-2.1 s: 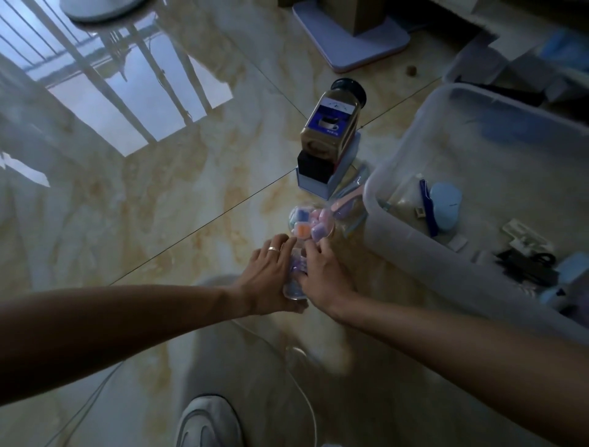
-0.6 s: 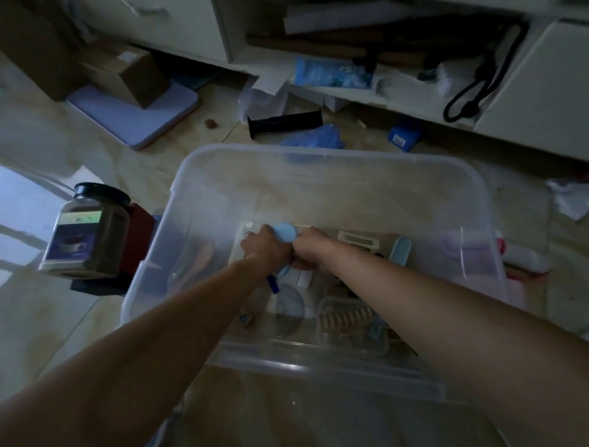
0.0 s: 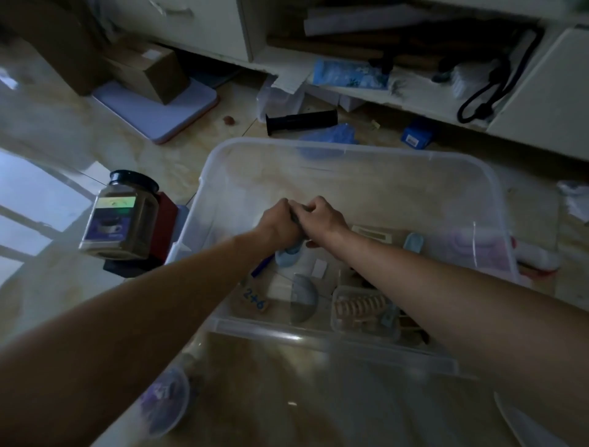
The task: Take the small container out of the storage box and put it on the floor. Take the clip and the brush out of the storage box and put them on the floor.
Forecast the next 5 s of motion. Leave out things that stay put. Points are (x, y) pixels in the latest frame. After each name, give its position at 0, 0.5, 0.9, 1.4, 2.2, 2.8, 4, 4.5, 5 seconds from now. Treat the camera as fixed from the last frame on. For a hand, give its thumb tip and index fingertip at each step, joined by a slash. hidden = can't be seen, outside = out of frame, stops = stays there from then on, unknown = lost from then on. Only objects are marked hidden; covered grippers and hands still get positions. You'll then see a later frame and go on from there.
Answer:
light blue oval case: (290, 247) (196, 221) (98, 348) (135, 408) (164, 409) (148, 382) stops
bunch of cream and black hair clips: (366, 272) (366, 272) (366, 272) (366, 272) (366, 272) (366, 272) (363, 263) (361, 248) (361, 253)
left hand: (306, 225)/(296, 217) (212, 194)/(211, 167) (119, 382)/(116, 322) (155, 418)/(124, 383) (147, 367)/(134, 358) (149, 193)/(161, 195) (350, 298)/(338, 283) (302, 260)/(299, 268) (240, 251)/(249, 262)
right hand: (288, 198)/(304, 213) (207, 167)/(227, 183) (114, 326)/(133, 304) (141, 411)/(146, 374) (154, 385)/(155, 355) (187, 245)/(195, 241) (364, 277)/(357, 263) (330, 248)/(316, 246) (266, 292)/(269, 289)

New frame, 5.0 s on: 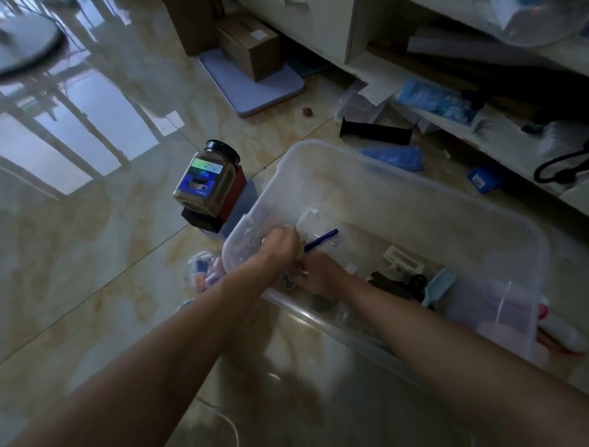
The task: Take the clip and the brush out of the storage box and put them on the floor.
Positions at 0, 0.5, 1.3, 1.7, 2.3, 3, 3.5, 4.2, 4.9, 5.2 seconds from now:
bunch of cream and black hair clips: (396, 274) (382, 286) (379, 281) (391, 260) (368, 269) (416, 273) (417, 290) outside outside outside
left hand: (290, 235)/(293, 246) (325, 260)/(311, 252) (373, 267)/(358, 269) (397, 254)/(385, 250) (367, 268)/(355, 262) (416, 230)/(409, 250) (428, 241)/(422, 253) outside outside (588, 377)/(585, 374)
right hand: (297, 276)/(300, 274) (387, 239)/(389, 236) (378, 298)/(387, 271) (390, 247)/(384, 250) (410, 294)/(415, 269) (418, 244)/(410, 252) (418, 236)/(398, 256) outside outside/(572, 364) outside/(572, 371)

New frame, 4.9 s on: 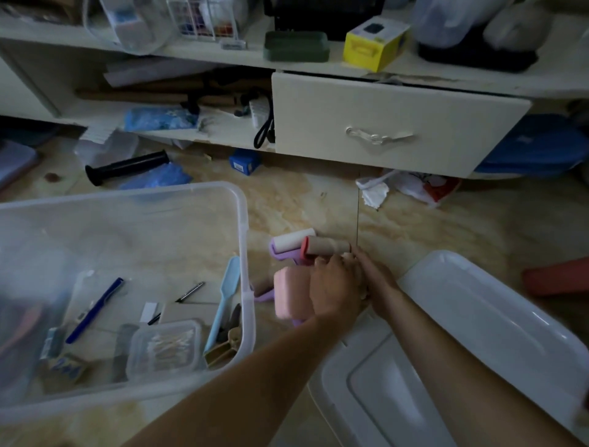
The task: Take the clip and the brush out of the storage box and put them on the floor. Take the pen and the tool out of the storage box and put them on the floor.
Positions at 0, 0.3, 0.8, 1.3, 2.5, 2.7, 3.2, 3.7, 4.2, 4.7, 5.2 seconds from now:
bunch of cream and black hair clips: (357, 275) (348, 278) (352, 278) (333, 319) stops
light blue long-handled brush: (224, 300) (224, 300) (224, 300) (224, 300) (205, 282) (181, 264) (323, 259) (321, 275) (300, 270) stops
clear square box of cotton swabs: (166, 349) (166, 349) (166, 349) (166, 349) (162, 351) (169, 327) (157, 306) (161, 311) (124, 283) outside outside
left hand: (351, 261)/(350, 265) (342, 270)/(344, 269) (349, 267)/(341, 265) (284, 202)/(298, 200) (157, 357)/(167, 311) (167, 333)/(169, 294) (161, 305)/(159, 278) (158, 319)/(168, 303) (117, 283)/(140, 269) outside/(16, 306) outside
right hand: (352, 244)/(344, 266) (348, 254)/(347, 270) (359, 270)/(354, 282) (307, 153)/(293, 162) (198, 294)/(201, 287) (173, 266)/(168, 264) (325, 263)/(316, 262) (319, 277)/(324, 273) (155, 217)/(152, 203) outside/(11, 309) outside

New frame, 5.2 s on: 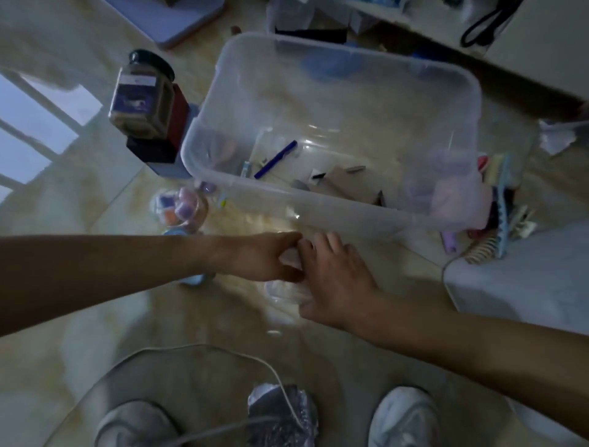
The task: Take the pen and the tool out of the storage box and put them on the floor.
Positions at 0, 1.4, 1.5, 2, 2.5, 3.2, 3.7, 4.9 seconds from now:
clear square box of cotton swabs: (287, 278) (307, 268) stops
blue pen: (275, 159) (275, 159) (275, 159) (275, 159) (274, 161) (270, 178) (274, 167) (310, 169)
thin black and silver tool: (339, 172) (339, 172) (339, 172) (339, 172) (339, 172) (339, 172) (337, 164) (313, 175)
left hand: (306, 276)/(305, 256) (318, 138)/(317, 136) (314, 160)/(315, 146) (257, 176)/(261, 157) (271, 191)/(265, 168) (273, 148)/(264, 139) (280, 167)/(270, 164) (324, 171)/(320, 174)
right hand: (298, 308)/(301, 256) (318, 160)/(319, 146) (325, 179)/(316, 148) (340, 200)/(346, 166) (340, 188)/(346, 169) (359, 154)/(366, 140) (332, 169)/(334, 178) (380, 196)/(394, 194)

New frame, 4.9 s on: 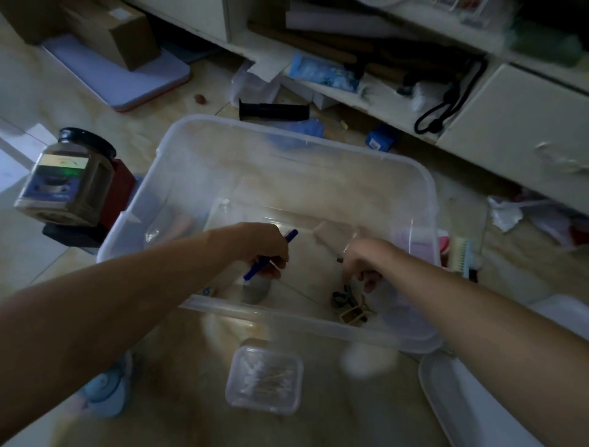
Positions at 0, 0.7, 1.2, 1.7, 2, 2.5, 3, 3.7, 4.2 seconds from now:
blue pen: (271, 254) (272, 226) (41, 187) outside (17, 354) (23, 356) (29, 358) (12, 377) (12, 377)
thin black and silver tool: (273, 264) (278, 241) (49, 192) outside (25, 367) (42, 346) (57, 357) (63, 346) (63, 346)
left hand: (286, 257)/(281, 259) (281, 210)/(287, 220) (116, 165)/(150, 167) outside/(7, 351) (60, 341)/(57, 332) (73, 339)/(66, 332) (72, 338)/(68, 336) (155, 157)/(162, 170) (284, 286)/(278, 273)
right hand: (346, 283)/(361, 281) (276, 217)/(268, 218) (87, 168)/(110, 153) (73, 226)/(81, 239) (131, 236)/(139, 247) (134, 245)/(141, 255) (129, 246)/(139, 255) (266, 226)/(271, 234) (330, 263)/(344, 232)

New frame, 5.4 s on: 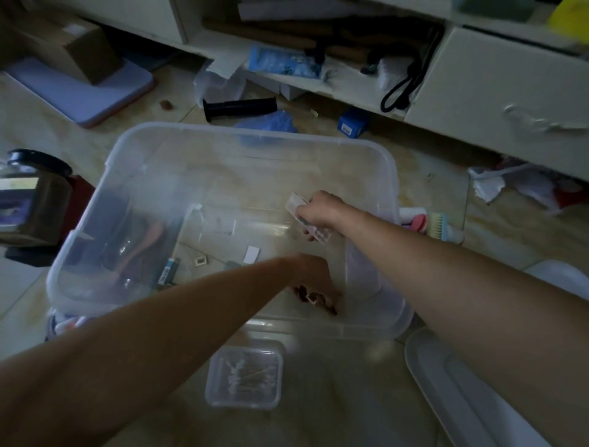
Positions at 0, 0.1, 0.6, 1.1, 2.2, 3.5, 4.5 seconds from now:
slim clear plastic case: (307, 218) (304, 218) (230, 222) outside (136, 361) outside hidden
bunch of tan and dark hair clips: (315, 297) (313, 287) (194, 240) outside outside (487, 284) (462, 256)
left hand: (336, 305)/(324, 301) (337, 288)/(324, 286) (214, 233)/(208, 232) outside outside (520, 273)/(476, 229) (461, 275)/(430, 225)
right hand: (303, 215)/(305, 222) (298, 220)/(302, 221) (220, 206)/(227, 216) (148, 396)/(157, 407) (142, 359)/(154, 343) (456, 214)/(417, 226) (479, 245)/(470, 248)

